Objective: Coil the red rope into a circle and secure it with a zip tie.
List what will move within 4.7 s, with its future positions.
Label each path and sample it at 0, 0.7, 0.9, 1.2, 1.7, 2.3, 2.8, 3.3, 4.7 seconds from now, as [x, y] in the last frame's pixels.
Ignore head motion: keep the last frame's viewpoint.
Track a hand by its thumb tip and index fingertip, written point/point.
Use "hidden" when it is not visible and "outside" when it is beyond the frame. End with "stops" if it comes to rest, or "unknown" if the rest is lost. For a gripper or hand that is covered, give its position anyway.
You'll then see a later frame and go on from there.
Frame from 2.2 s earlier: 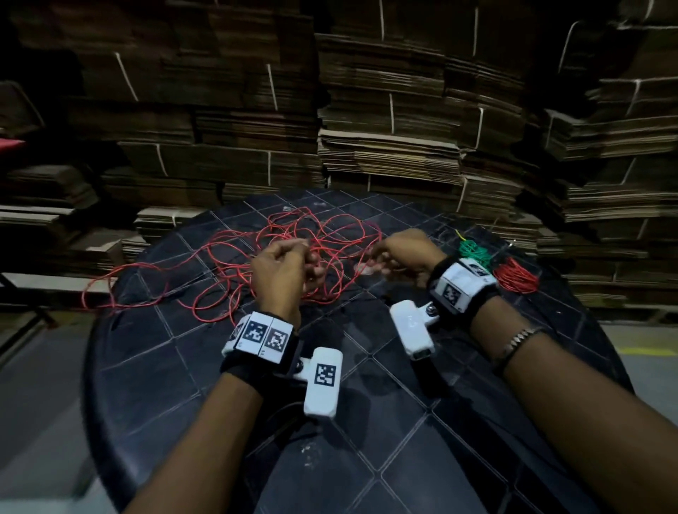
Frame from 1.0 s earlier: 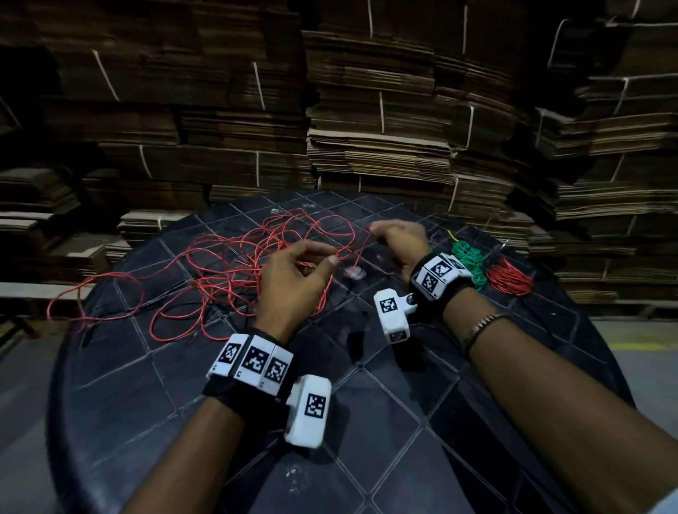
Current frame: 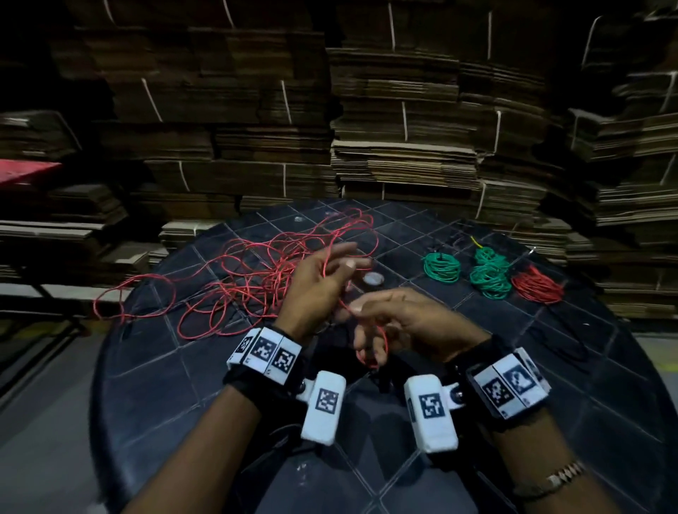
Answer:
long loose red rope: [267, 276] [256, 289] [295, 294] [282, 287] [282, 289] [323, 309] [294, 284] [281, 284] [280, 282]
left hand: [353, 258]/[357, 247] [357, 251]/[365, 269] [290, 248]/[291, 249] [154, 275]/[121, 265] [181, 297]/[164, 308] [359, 237]/[360, 249] [389, 253]/[404, 257] [360, 235]/[381, 240] [377, 253]/[393, 264]
right hand: [356, 311]/[342, 321] [392, 267]/[380, 273] [378, 267]/[367, 283] [376, 311]/[391, 303] [387, 318]/[402, 321] [397, 257]/[378, 263] [458, 241]/[449, 244] [484, 237]/[472, 218] [442, 238]/[448, 228]

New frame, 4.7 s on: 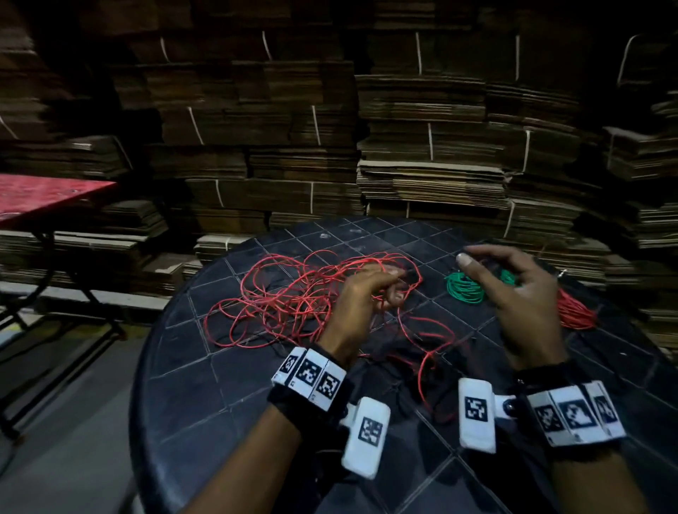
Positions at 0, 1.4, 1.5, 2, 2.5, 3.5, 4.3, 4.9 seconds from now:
long loose red rope: [305, 297] [353, 300] [356, 303] [313, 303] [300, 291] [296, 295] stops
left hand: [398, 273]/[413, 283] [345, 246]/[336, 257] [364, 241]/[351, 253] [432, 310]/[437, 331] [403, 274]/[397, 282] [411, 283]/[408, 305] [403, 275]/[406, 280] [382, 283]/[385, 290]
right hand: [463, 259]/[468, 250] [469, 277]/[478, 273] [463, 279]/[472, 273] [473, 279]/[485, 274] [456, 290]/[461, 282] [425, 311]/[423, 294] [427, 280]/[427, 307] [434, 285]/[405, 304]

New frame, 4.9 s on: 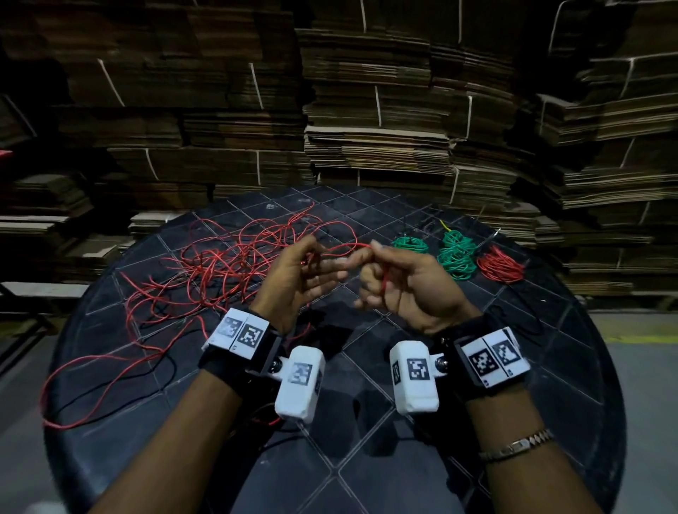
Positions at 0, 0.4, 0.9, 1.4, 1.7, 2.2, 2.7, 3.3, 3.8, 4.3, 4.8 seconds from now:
long loose red rope: [233, 267] [233, 269] [233, 270] [229, 268] [224, 269] [224, 268] [241, 267] [238, 267] [242, 264] [289, 261] [239, 268]
left hand: [324, 249]/[326, 255] [339, 242]/[353, 254] [368, 270]/[376, 285] [365, 244]/[346, 265] [307, 215]/[315, 231] [329, 240]/[331, 262] [378, 269]/[391, 302] [360, 253]/[373, 305] [339, 238]/[349, 272] [262, 197]/[273, 212] [363, 260]/[373, 275]
right hand: [373, 246]/[345, 267] [367, 251]/[341, 247] [453, 216]/[441, 203] [428, 234]/[412, 238] [357, 268]/[349, 276] [373, 236]/[352, 250] [457, 222]/[444, 212] [356, 267]/[343, 282] [361, 279]/[364, 305] [436, 249]/[433, 268] [392, 244]/[378, 268]

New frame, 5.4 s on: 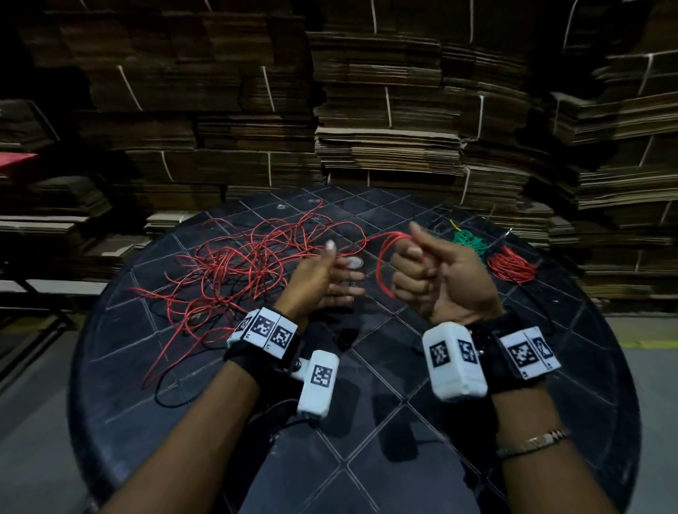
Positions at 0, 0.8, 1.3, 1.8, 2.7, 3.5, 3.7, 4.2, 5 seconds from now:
left hand: [335, 239]/[361, 262] [331, 225]/[337, 259] [299, 218]/[307, 249] [317, 221]/[321, 251] [354, 237]/[347, 259] [327, 222]/[331, 235] [349, 231]/[344, 250] [380, 273]/[373, 295] [354, 238]/[347, 260]
right hand: [410, 226]/[413, 253] [438, 251]/[438, 250] [373, 301]/[368, 302] [329, 276]/[333, 335] [454, 234]/[449, 209] [348, 247]/[332, 301] [394, 223]/[382, 265] [461, 232]/[453, 219] [382, 228]/[357, 297]

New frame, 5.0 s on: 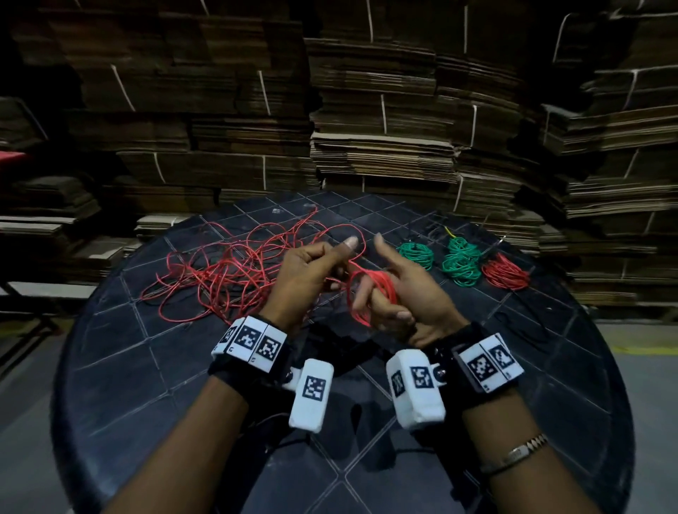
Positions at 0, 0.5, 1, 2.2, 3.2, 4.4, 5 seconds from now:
long loose red rope: [252, 268] [262, 270] [261, 269] [267, 265] [272, 260] [306, 282] [317, 266]
left hand: [352, 244]/[345, 266] [363, 271]/[359, 300] [360, 258]/[361, 273] [358, 264]/[342, 274] [337, 258]/[332, 275] [311, 240]/[316, 233] [289, 234]/[284, 242]
right hand: [381, 235]/[355, 304] [482, 231]/[460, 213] [369, 281]/[360, 286] [393, 260]/[390, 251] [458, 229]/[432, 216] [386, 257]/[413, 295] [447, 237]/[458, 252]

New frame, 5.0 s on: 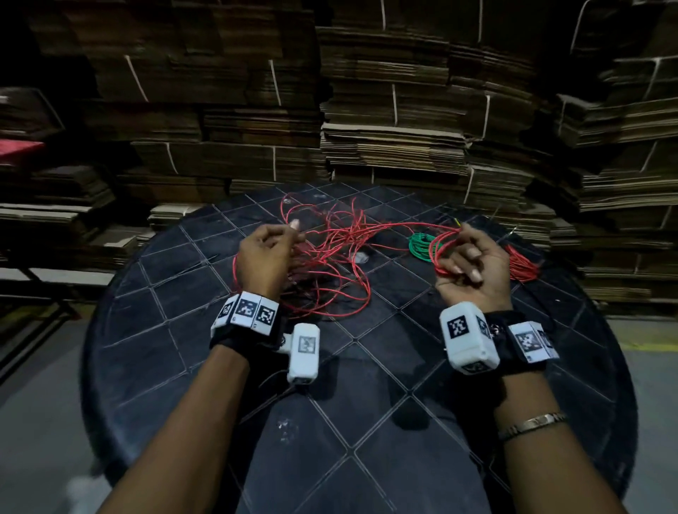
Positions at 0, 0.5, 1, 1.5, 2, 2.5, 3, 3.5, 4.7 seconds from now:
long loose red rope: [328, 254] [333, 262] [328, 260] [329, 262] [328, 265] [339, 276] [339, 278] [346, 267] [343, 262]
left hand: [301, 223]/[296, 230] [321, 234]/[320, 239] [272, 230]/[273, 232] [305, 214]/[281, 206] [296, 211]/[297, 206] [319, 210]/[323, 217] [343, 227]/[344, 234] [361, 231]/[314, 183] [313, 215]/[308, 232]
right hand: [457, 227]/[468, 242] [404, 241]/[399, 267] [442, 225]/[458, 259] [418, 231]/[411, 249] [433, 236]/[428, 248] [407, 232]/[405, 252] [369, 233]/[352, 303] [473, 211]/[449, 207] [394, 256]/[398, 259]

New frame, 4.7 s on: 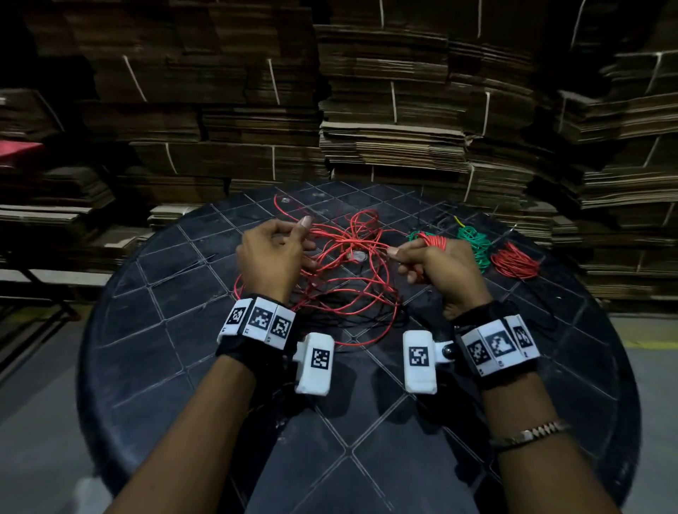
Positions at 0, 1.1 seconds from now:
long loose red rope: [341, 260] [326, 251]
left hand: [310, 212]/[306, 230] [285, 248]/[289, 223]
right hand: [393, 254]/[397, 257] [435, 224]/[433, 220]

